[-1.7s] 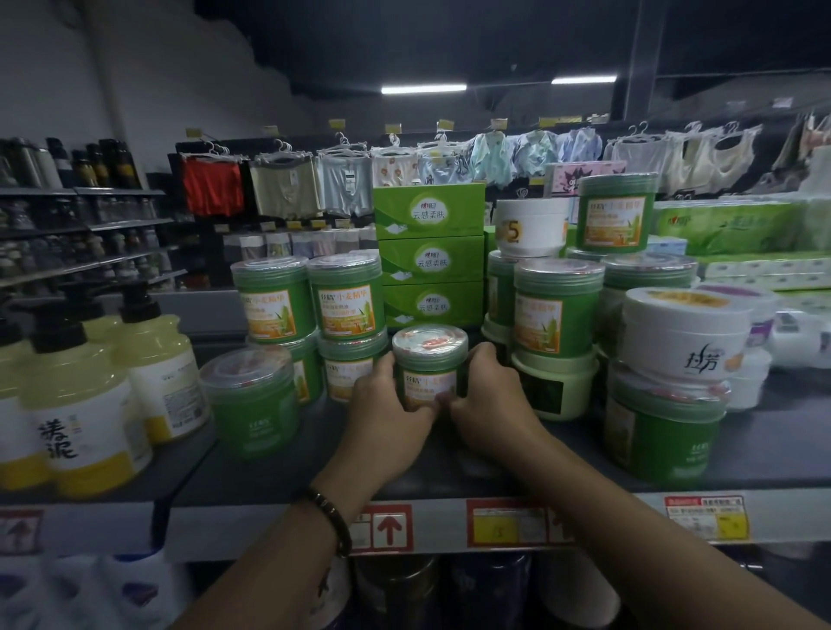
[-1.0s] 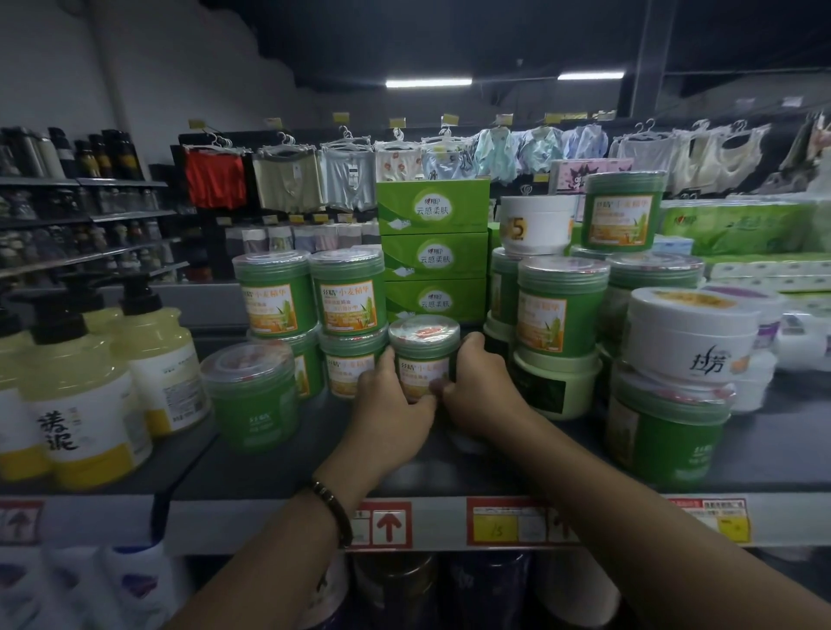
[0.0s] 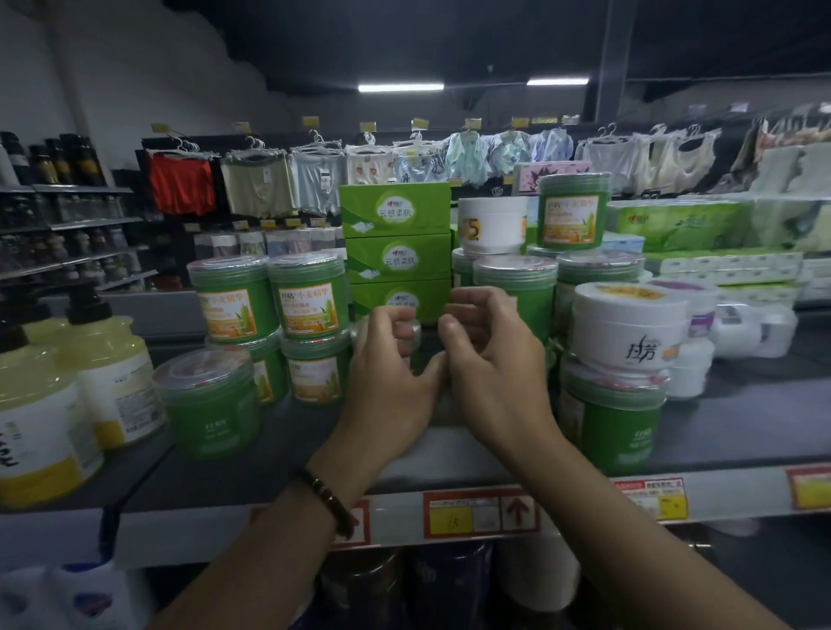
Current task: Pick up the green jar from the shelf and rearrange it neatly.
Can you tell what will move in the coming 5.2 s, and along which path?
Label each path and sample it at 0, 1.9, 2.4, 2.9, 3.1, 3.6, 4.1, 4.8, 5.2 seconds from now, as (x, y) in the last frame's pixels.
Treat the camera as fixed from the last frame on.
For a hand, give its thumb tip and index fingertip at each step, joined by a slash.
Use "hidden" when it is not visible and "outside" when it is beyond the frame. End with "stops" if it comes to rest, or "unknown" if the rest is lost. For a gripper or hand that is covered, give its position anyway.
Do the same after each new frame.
green jar with clear lid: (519, 288) (483, 294) (390, 289) (275, 286) (242, 287) (217, 308) (217, 326) (226, 327) (216, 326)
left hand: (450, 351)/(418, 318) (526, 300)/(458, 275) (418, 312)/(357, 271) (280, 307)/(226, 266) (234, 303)/(190, 264) (194, 322)/(164, 287) (201, 343)/(160, 304) (207, 348)/(164, 304) (190, 340)/(141, 292)
right hand: (450, 319)/(453, 298) (472, 308)/(511, 270) (394, 316)/(414, 272) (280, 364)/(296, 273) (257, 372)/(262, 277) (211, 383)/(228, 288) (196, 405)/(222, 307) (220, 402)/(224, 307) (226, 391)/(240, 321)

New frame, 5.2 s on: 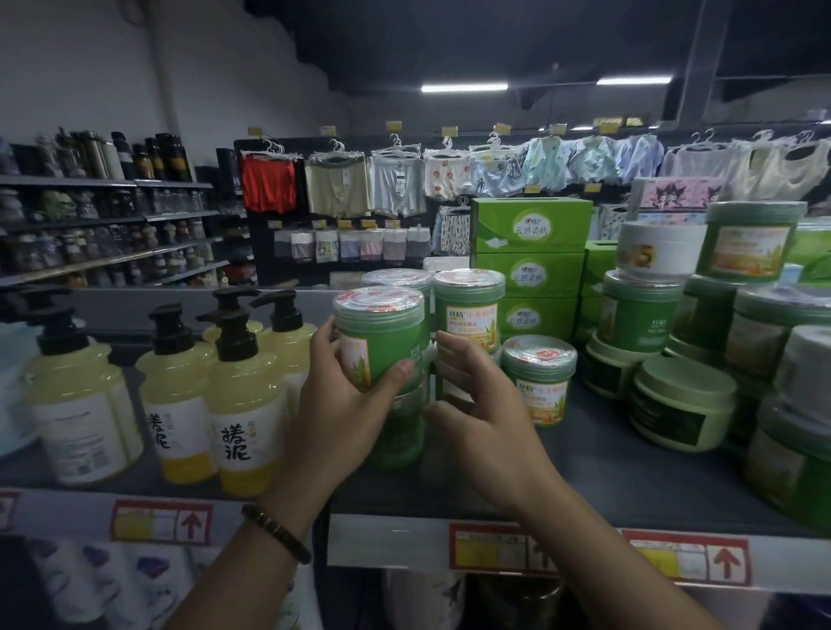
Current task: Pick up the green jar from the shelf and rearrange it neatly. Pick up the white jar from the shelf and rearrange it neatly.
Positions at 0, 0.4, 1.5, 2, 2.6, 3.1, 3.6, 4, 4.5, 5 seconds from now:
green jar with clear lid: (379, 338) (360, 341) stops
white jar with yellow lid sticker: (808, 370) (808, 370) (808, 370) (808, 370) (806, 375) (829, 375) outside outside outside outside
left hand: (411, 360)/(350, 309) (412, 379)/(353, 335) (693, 412)/(671, 367) outside/(790, 346) outside/(797, 330) outside/(825, 335) outside outside outside outside
right hand: (437, 411)/(435, 341) (490, 411)/(489, 350) (753, 425)/(735, 364) outside outside outside outside outside outside outside

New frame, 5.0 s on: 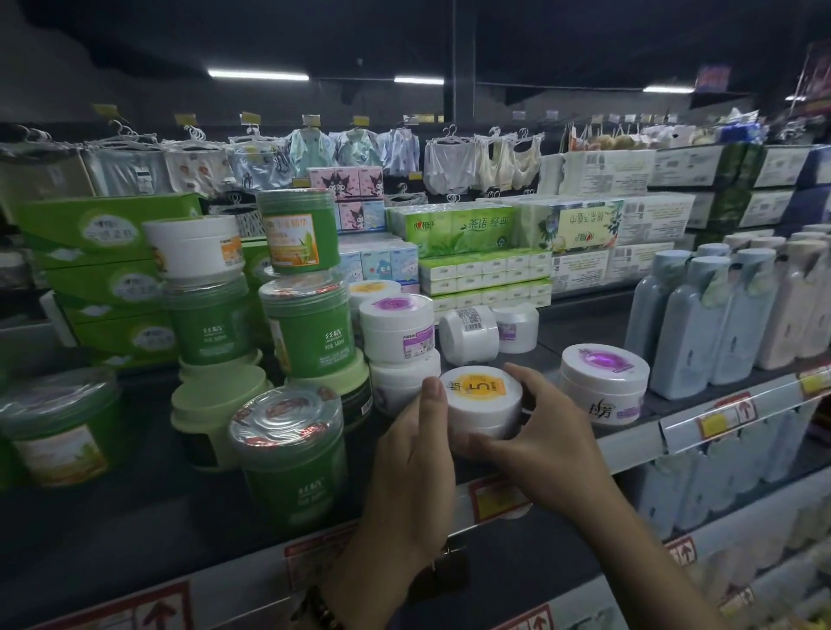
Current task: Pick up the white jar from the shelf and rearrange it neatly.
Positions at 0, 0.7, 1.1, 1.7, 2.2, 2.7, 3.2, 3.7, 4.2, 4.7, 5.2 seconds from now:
green jar with clear lid: (292, 453) (292, 453) (292, 453) (283, 451) (289, 449) (269, 443) (169, 452) (6, 492) outside outside outside
left hand: (439, 375)/(482, 379) (442, 387)/(465, 371) (385, 402)/(403, 366) (238, 464)/(232, 404) (294, 485)/(247, 407) (259, 475)/(219, 402) (150, 487)/(105, 401) outside outside outside outside
right hand: (455, 444)/(490, 377) (452, 414)/(504, 345) (402, 398)/(431, 336) (322, 472)/(334, 392) (320, 475)/(321, 402) (302, 468)/(290, 397) (203, 485)/(190, 407) (38, 522)/(48, 439) outside outside outside

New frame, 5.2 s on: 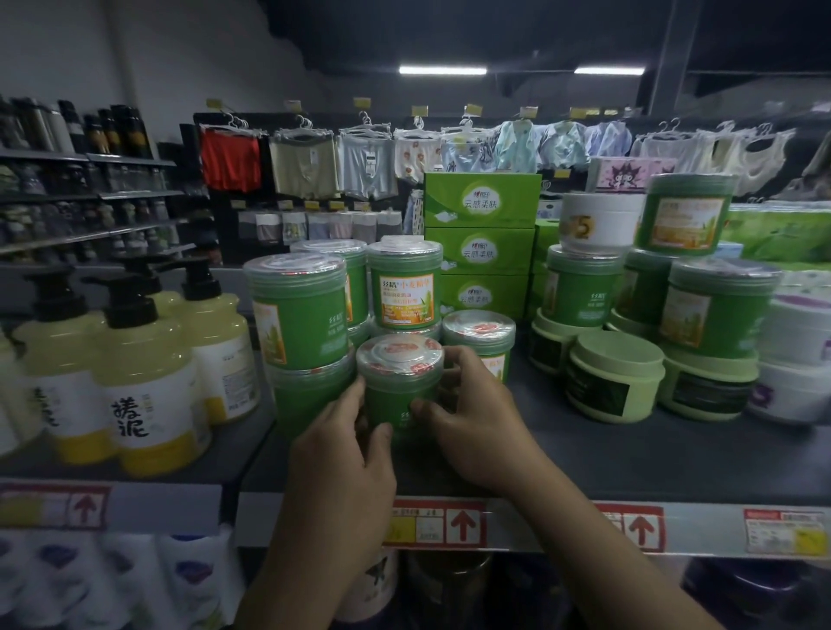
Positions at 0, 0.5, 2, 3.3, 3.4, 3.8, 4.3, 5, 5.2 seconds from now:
green jar with clear lid: (400, 383) (397, 384) (435, 378) stops
green jar with clear lid: (686, 213) (686, 213) (686, 213) (699, 216) (703, 213) (743, 183) (751, 150) (655, 139) (617, 159)
left hand: (385, 412)/(363, 353) (380, 412)/(365, 358) (734, 194)/(724, 201) (710, 115)/(748, 179) (717, 112)/(757, 176) (745, 83)/(823, 147) (765, 16)/(719, 91) outside/(627, 103) (582, 25)/(614, 117)
right hand: (418, 402)/(430, 356) (412, 401)/(426, 355) (754, 210)/(767, 192) (709, 192)/(724, 200) (711, 191)/(728, 196) (750, 161)/(772, 164) (773, 116)/(792, 118) (663, 105)/(694, 101) (619, 130)/(642, 126)

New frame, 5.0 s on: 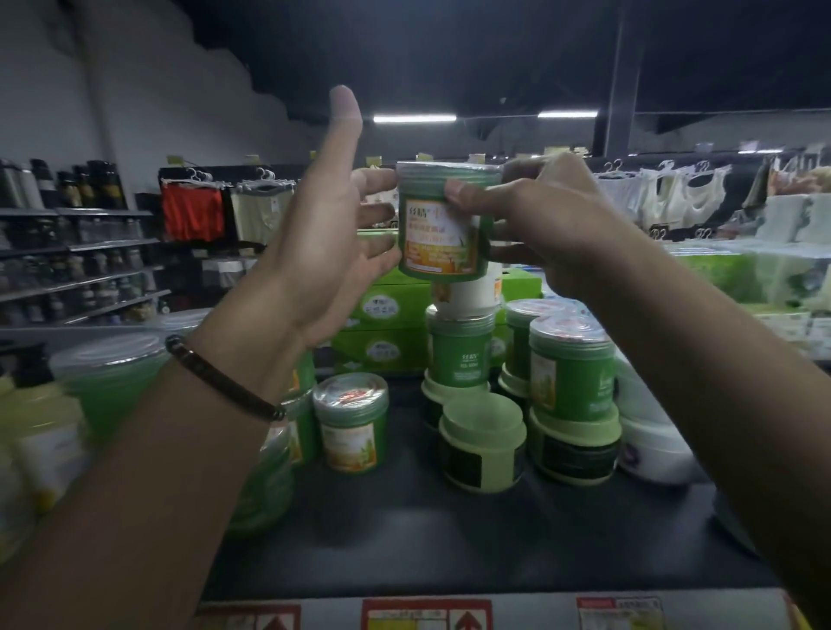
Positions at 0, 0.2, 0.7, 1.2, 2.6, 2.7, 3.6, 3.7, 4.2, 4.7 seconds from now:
green jar with clear lid: (445, 221) (407, 241) (352, 306) (341, 345) (348, 351) stops
left hand: (347, 109)/(416, 188) (307, 135)/(390, 205) (268, 237)/(338, 272) (282, 281)/(338, 302) (317, 290)/(322, 298) (321, 290)/(318, 299) (572, 328)/(540, 323) (587, 350)/(531, 319) (628, 387)/(538, 318) (618, 381)/(538, 315)
right hand: (439, 192)/(482, 183) (402, 215)/(442, 205) (353, 293)/(379, 278) (342, 341)/(358, 317) (357, 334)/(387, 309) (376, 323)/(395, 307) (576, 320)/(594, 299) (585, 329)/(604, 305) (588, 344)/(598, 322) (585, 345)/(597, 322)

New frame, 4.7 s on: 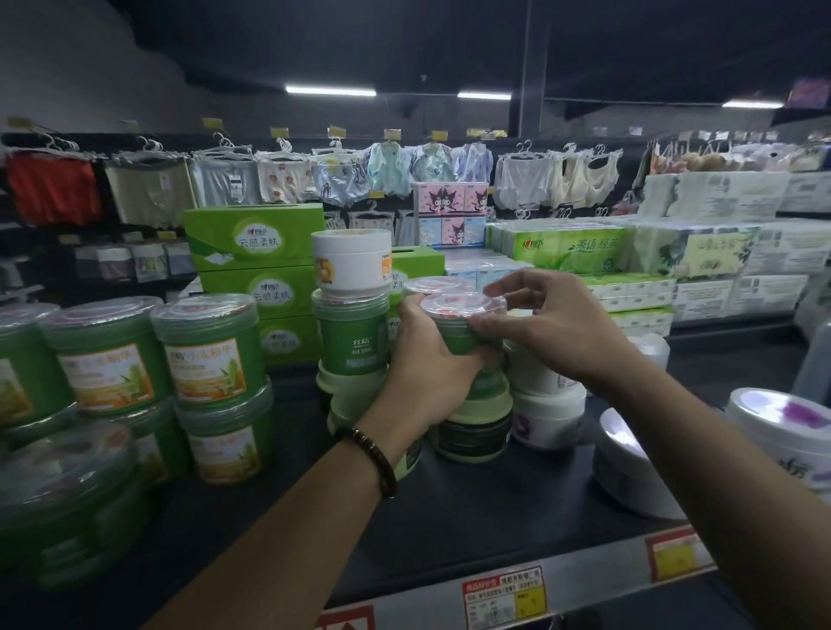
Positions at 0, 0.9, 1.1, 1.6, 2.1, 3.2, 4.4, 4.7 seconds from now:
green jar with clear lid: (465, 339) (360, 337) (306, 345) (155, 355) (38, 385) outside (19, 413) (19, 413)
left hand: (505, 356)/(430, 293) (394, 352)/(335, 277) (346, 355)/(275, 270) (188, 373)/(124, 292) (69, 480)/outside (55, 559)/outside (167, 468)/(84, 382) (272, 392)/(215, 315)
right hand: (472, 322)/(485, 297) (345, 327)/(383, 262) (284, 337)/(335, 267) (126, 335)/(210, 266) outside/(110, 286) outside/(59, 321) (138, 326)/(181, 300) (277, 302)/(295, 280)

